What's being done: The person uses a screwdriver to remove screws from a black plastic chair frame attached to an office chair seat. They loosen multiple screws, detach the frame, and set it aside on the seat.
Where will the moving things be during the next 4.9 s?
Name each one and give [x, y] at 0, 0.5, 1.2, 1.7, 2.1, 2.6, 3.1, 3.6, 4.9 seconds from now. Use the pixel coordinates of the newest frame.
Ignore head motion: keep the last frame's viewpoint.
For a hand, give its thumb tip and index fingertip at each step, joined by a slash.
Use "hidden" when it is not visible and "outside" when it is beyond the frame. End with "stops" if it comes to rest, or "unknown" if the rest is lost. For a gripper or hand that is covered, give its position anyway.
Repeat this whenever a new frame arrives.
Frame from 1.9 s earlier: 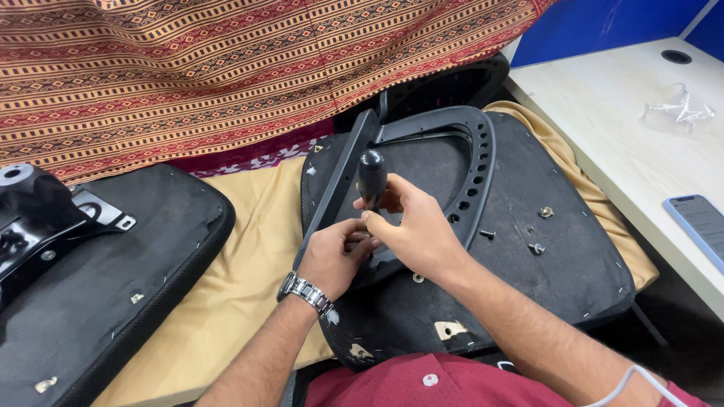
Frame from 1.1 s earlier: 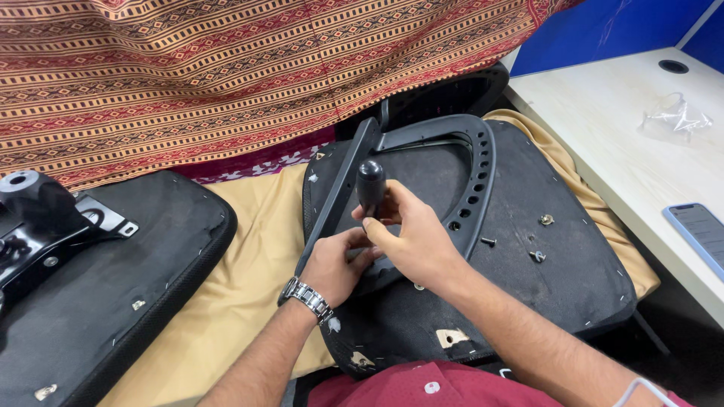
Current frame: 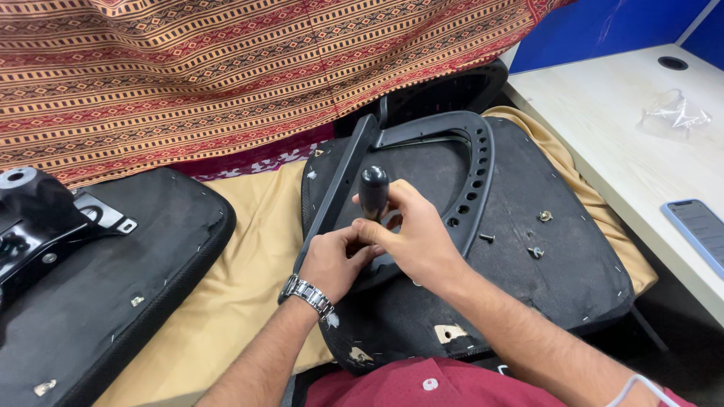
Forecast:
black-handled screwdriver: [373, 198] [379, 196] [374, 193] [382, 204] [375, 201] [379, 203] [371, 194] [372, 194] [404, 185]
left hand: [379, 247]/[373, 239] [382, 247]/[374, 240] [377, 248]/[369, 238] [379, 253]/[370, 242] [375, 251]/[362, 244] [380, 251]/[371, 242] [379, 247]/[375, 236] [381, 246]/[379, 237] [365, 253]/[371, 244]
right hand: [359, 226]/[361, 202] [360, 222]/[364, 189] [355, 227]/[363, 185] [355, 229]/[360, 205] [355, 230]/[358, 197] [358, 227]/[361, 204] [361, 222]/[366, 200] [361, 224]/[371, 192] [392, 201]/[396, 169]

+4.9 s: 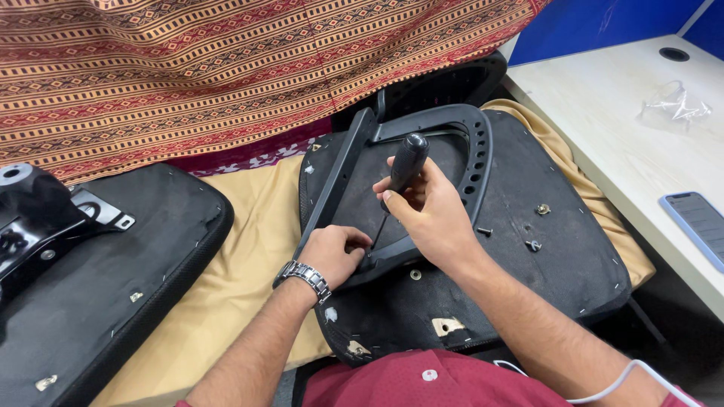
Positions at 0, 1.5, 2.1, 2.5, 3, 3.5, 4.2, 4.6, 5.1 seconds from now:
black-handled screwdriver: [399, 179] [398, 187] [401, 185] [402, 186] [441, 177] [449, 179] [510, 149] [510, 199] [488, 227]
black plastic chair frame with holes: [471, 190] [471, 190] [471, 190] [471, 190] [479, 164] [481, 162] [463, 199] stops
left hand: [362, 248]/[368, 239] [358, 254]/[365, 246] [368, 259]/[364, 252] [365, 256]/[364, 252] [368, 245]/[365, 239] [388, 224]/[388, 216] [392, 222]/[392, 214] [419, 272]/[411, 247] [400, 268]/[408, 244]
right hand: [387, 195]/[391, 163] [384, 204]/[386, 175] [387, 204]/[389, 174] [387, 205]/[390, 177] [422, 186]/[433, 162] [429, 191]/[438, 166] [484, 161]/[496, 141] [485, 194]/[489, 194] [462, 214]/[477, 219]

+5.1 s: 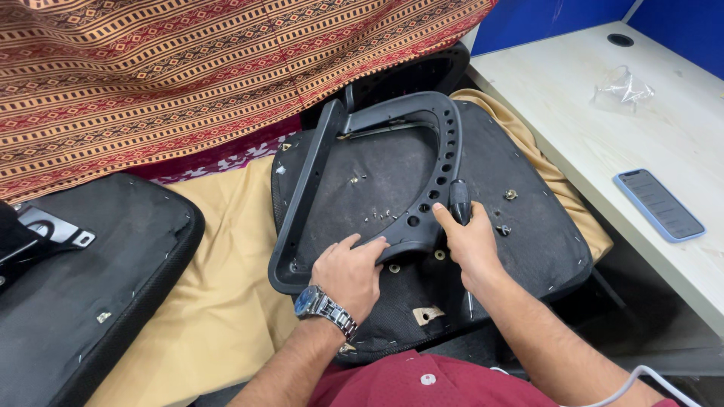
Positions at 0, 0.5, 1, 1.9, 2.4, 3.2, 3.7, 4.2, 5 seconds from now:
black-handled screwdriver: [460, 217] [435, 207] [360, 200] [241, 267] [237, 302] [288, 302] [379, 234] [355, 260] [348, 273]
black plastic chair frame with holes: [434, 194] [398, 185] [303, 154] [42, 295] [66, 297] [84, 304] [61, 320] stops
left hand: [378, 265]/[384, 240] [345, 268]/[347, 244] [282, 258]/[267, 248] [102, 302]/[138, 284] [182, 321]/[156, 313] [200, 337]/[151, 316] [315, 327]/[319, 318] [315, 333]/[319, 320] [325, 335]/[328, 319]
right hand: [436, 206]/[450, 209] [412, 187]/[416, 202] [351, 178]/[346, 201] [221, 287]/[222, 275] [214, 330]/[233, 313] [262, 325]/[268, 308] [372, 228]/[368, 231] [337, 273]/[341, 253] [328, 294]/[332, 268]

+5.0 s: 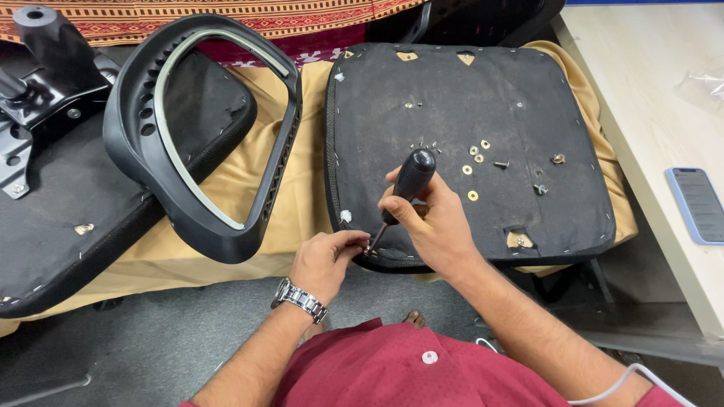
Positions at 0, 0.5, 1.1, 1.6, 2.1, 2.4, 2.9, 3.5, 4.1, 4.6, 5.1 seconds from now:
black-handled screwdriver: [406, 189] [406, 190] [403, 192] [382, 200] [390, 203] [379, 209] [392, 211] [398, 223] [382, 213] stops
left hand: [359, 246]/[365, 234] [359, 246]/[365, 235] [363, 250]/[367, 239] [370, 251]/[362, 242] [371, 249]/[365, 236] [373, 257]/[370, 247] [374, 254]/[374, 240] [370, 261]/[371, 246] [372, 259]/[372, 245] [375, 259]/[370, 249] [375, 263]/[372, 253]
right hand: [383, 201]/[390, 181] [383, 203]/[388, 183] [379, 210]/[383, 183] [371, 230]/[368, 194] [377, 231]/[371, 199] [369, 241]/[364, 205] [381, 244]/[375, 206] [366, 250]/[377, 221] [369, 243]/[370, 206] stops

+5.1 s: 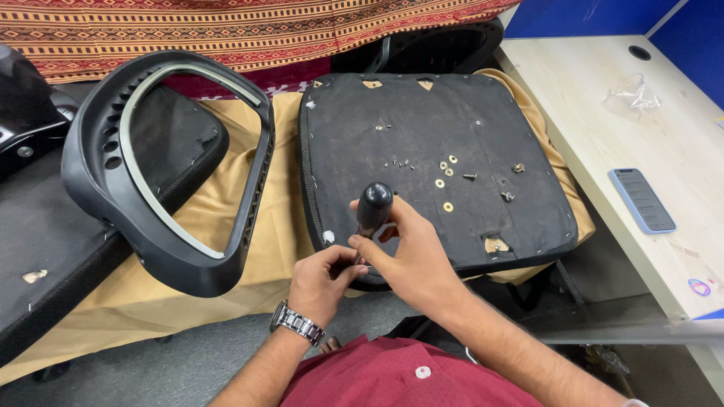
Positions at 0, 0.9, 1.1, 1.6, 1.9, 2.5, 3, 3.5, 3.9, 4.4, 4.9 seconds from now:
right hand: [358, 243]/[357, 209] [362, 244]/[360, 201] [354, 250]/[357, 215] [355, 250]/[356, 216] [352, 254]/[354, 217] [358, 237]/[366, 212] [368, 243]/[363, 205] [356, 251]/[360, 217] [356, 254]/[359, 223] [350, 252]/[358, 225] [362, 241]/[363, 210]

